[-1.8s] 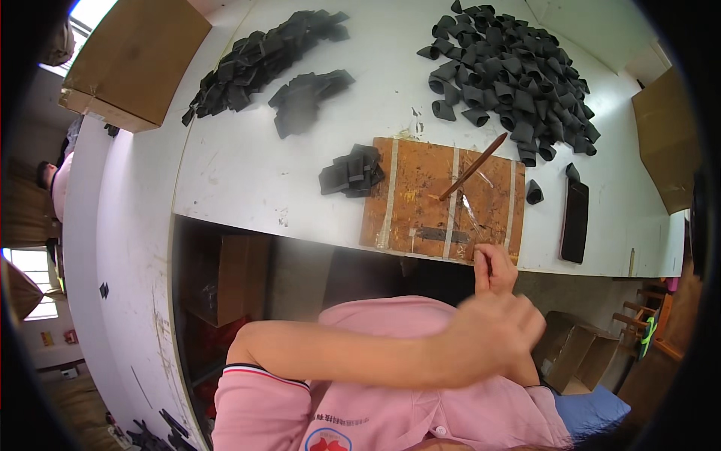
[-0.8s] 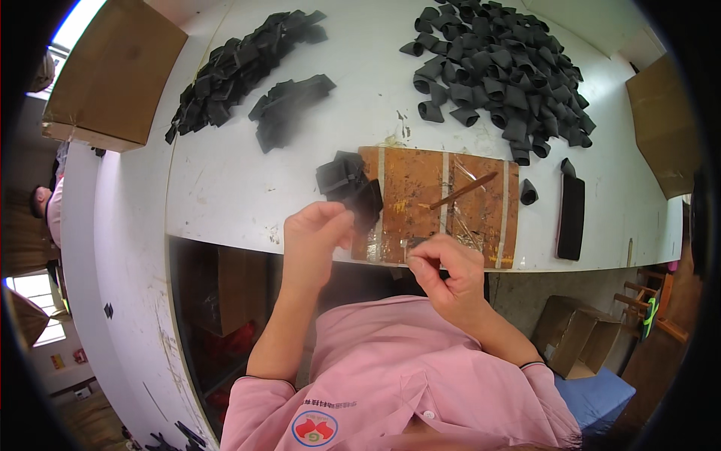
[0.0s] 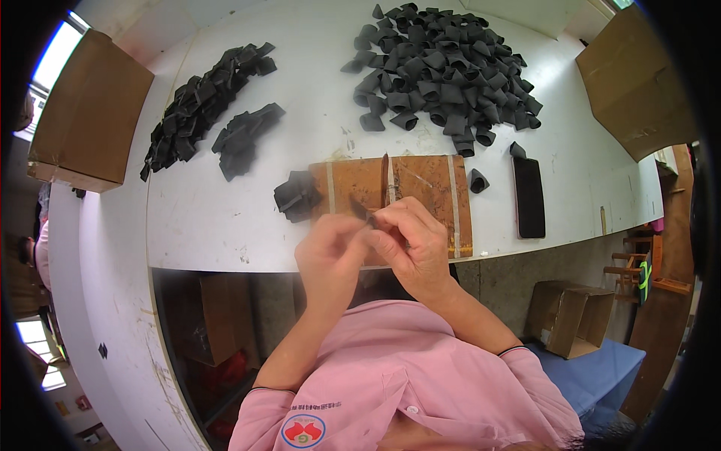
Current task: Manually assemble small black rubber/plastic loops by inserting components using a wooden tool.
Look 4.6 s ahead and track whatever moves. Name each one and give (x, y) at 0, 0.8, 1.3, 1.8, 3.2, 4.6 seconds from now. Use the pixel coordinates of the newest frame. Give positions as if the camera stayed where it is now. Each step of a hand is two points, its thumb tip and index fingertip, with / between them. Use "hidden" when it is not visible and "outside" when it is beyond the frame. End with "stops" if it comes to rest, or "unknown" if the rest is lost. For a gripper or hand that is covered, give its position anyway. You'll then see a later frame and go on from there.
small black fabric sleeve: (363, 212) (381, 221) (374, 186) (381, 187) (363, 177) (402, 202)
left hand: (361, 233)/(360, 229) (360, 217)/(354, 195) (345, 186)/(360, 164) (357, 166)/(356, 163) (358, 179)/(358, 181) (380, 216)/(384, 210)
right hand: (373, 232)/(379, 220) (394, 214)/(398, 236) (387, 158)/(391, 186) (366, 208)/(394, 160) (381, 180)/(394, 180) (427, 221)/(432, 213)

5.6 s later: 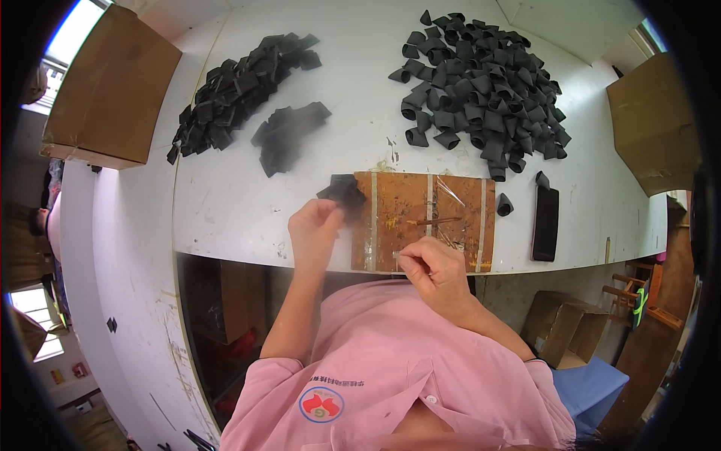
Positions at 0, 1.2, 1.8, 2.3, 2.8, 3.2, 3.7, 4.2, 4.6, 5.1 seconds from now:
small black fabric sleeve: (350, 203) (434, 227) (450, 230) (424, 225) (547, 119) hidden hidden hidden hidden hidden
small black fabric sleeve: hidden hidden hidden hidden hidden (339, 194) (388, 239) (446, 250) (445, 244) (433, 224)
left hand: (338, 214)/(339, 209) (400, 217)/(421, 195) (441, 228)/(441, 203) (399, 218)/(400, 218) (360, 196)/(355, 187) (327, 188)/(319, 180) (367, 214)/(366, 216) (423, 250)/(425, 236) (427, 243)/(428, 241) (420, 241)/(422, 239)
right hand: (405, 262)/(407, 254) (456, 206)/(450, 223) (434, 251)/(463, 214) (446, 234)/(453, 224) (550, 143)/(520, 147) (432, 240)/(423, 248) (406, 265)/(403, 259) (455, 238)/(434, 235) (453, 234)/(438, 232) (436, 246)/(445, 236)

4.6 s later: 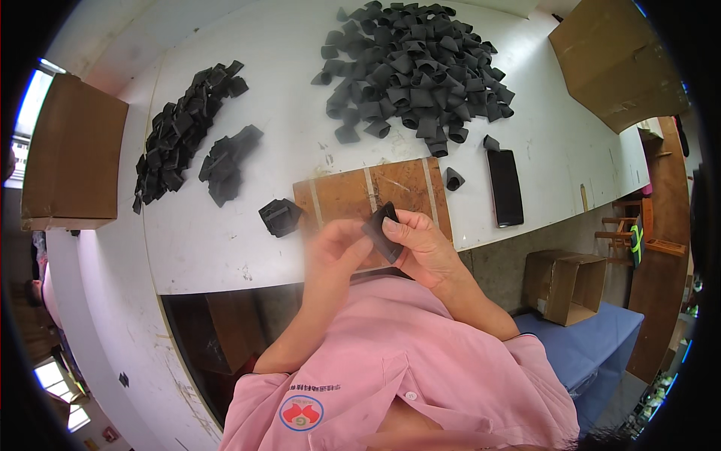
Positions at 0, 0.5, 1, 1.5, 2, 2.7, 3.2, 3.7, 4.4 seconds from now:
small black fabric sleeve: (384, 232) (368, 215) (366, 239) (350, 214) (371, 219) (350, 214) (372, 202) hidden hidden
small black fabric sleeve: hidden hidden hidden hidden hidden hidden hidden (267, 206) (372, 243)
left hand: (366, 236)/(367, 233) (362, 235)/(362, 232) (364, 243)/(358, 231) (323, 212)/(331, 194) (363, 222)/(356, 196) (336, 217)/(336, 201) (364, 213)/(364, 216) (255, 207)/(253, 205) (332, 241)/(337, 226)
right hand: (388, 221)/(375, 223) (375, 237)/(381, 224) (382, 236)/(377, 241) (360, 191)/(372, 211) (357, 242)/(374, 204) (375, 220)/(376, 211) (377, 204)/(380, 199) (396, 216)/(393, 215) (383, 230)/(375, 239)

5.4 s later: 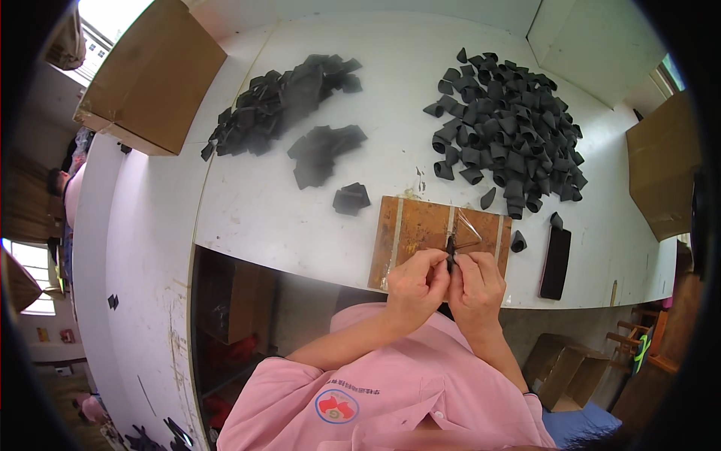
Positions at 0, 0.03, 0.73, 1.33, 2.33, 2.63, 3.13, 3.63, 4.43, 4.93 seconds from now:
small black fabric sleeve: (451, 253) (447, 252) (460, 252) (463, 247) (441, 251) (470, 223) (453, 242) (447, 247) hidden hidden
small black fabric sleeve: hidden hidden hidden hidden hidden hidden hidden hidden (345, 200) (421, 263)
left hand: (448, 268)/(446, 261) (448, 265)/(445, 258) (435, 238)/(450, 225) (455, 248)/(463, 231) (421, 225)/(427, 225) (448, 223)/(449, 218) (435, 236)/(434, 235) (430, 238)/(428, 235) (336, 198)/(332, 194) (408, 256)/(406, 239)
right hand: (458, 263)/(460, 260) (460, 261)/(462, 258) (480, 225)/(472, 251) (450, 267)/(477, 237) (453, 266)/(477, 232) (475, 258)/(488, 226) (459, 250)/(465, 234) (453, 255)/(459, 249) (468, 265)/(464, 261) (427, 271)/(430, 262)

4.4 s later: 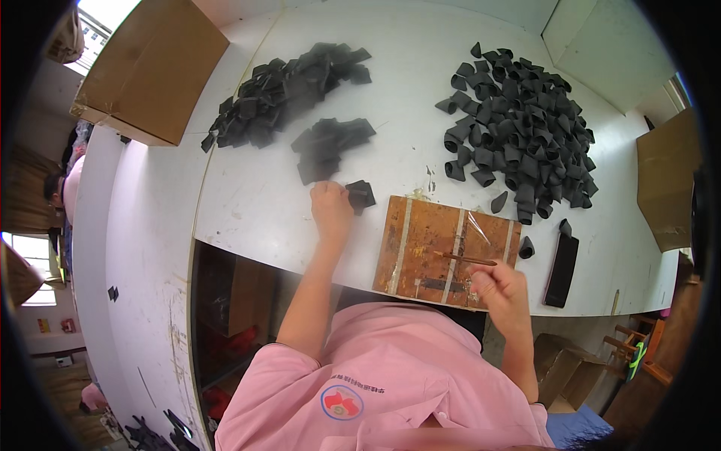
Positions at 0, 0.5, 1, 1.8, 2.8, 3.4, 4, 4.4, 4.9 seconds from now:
small black fabric sleeve: (354, 197) (433, 271) (453, 292) (453, 297) (469, 272) (485, 264) (463, 251) (464, 252) (493, 255)
left hand: (345, 194)/(341, 190) (420, 263)/(418, 246) (445, 277)/(448, 272) (437, 295)/(438, 290) (446, 267)/(456, 247) (475, 259)/(484, 237) (441, 241)/(447, 236) (448, 247)/(446, 245) (487, 259)/(489, 246)
right hand: (479, 275)/(475, 270) (438, 279)/(441, 270) (471, 288)/(469, 270) (468, 285)/(479, 266) (485, 269)/(478, 283) (471, 273)/(496, 247) (465, 271)/(485, 257) (469, 263)/(481, 254) (488, 262)/(494, 253)

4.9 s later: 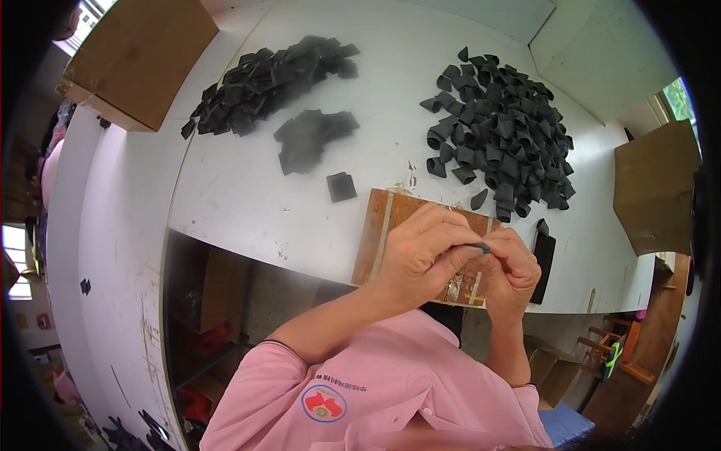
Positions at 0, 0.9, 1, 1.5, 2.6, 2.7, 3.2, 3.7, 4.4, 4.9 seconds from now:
small black fabric sleeve: (341, 187) (341, 185) (343, 183) (429, 256) (454, 253) (451, 253) (449, 241) (460, 249) (448, 247) (463, 252)
left hand: (471, 251)/(474, 237) (327, 201)/(335, 193) (332, 198)/(336, 193) (423, 270)/(420, 266) (428, 246)/(443, 231) (435, 245)/(438, 224) (424, 223)/(429, 225) (437, 243)/(435, 238) (437, 247)/(443, 240) (462, 257)/(462, 243)
right hand: (472, 254)/(477, 245) (492, 252)/(483, 252) (468, 266)/(463, 265) (432, 278)/(442, 269) (468, 239)/(458, 256) (463, 242)/(452, 255) (454, 263)/(473, 246) (466, 269)/(483, 252) (461, 257)/(469, 244) (466, 261)/(470, 247)

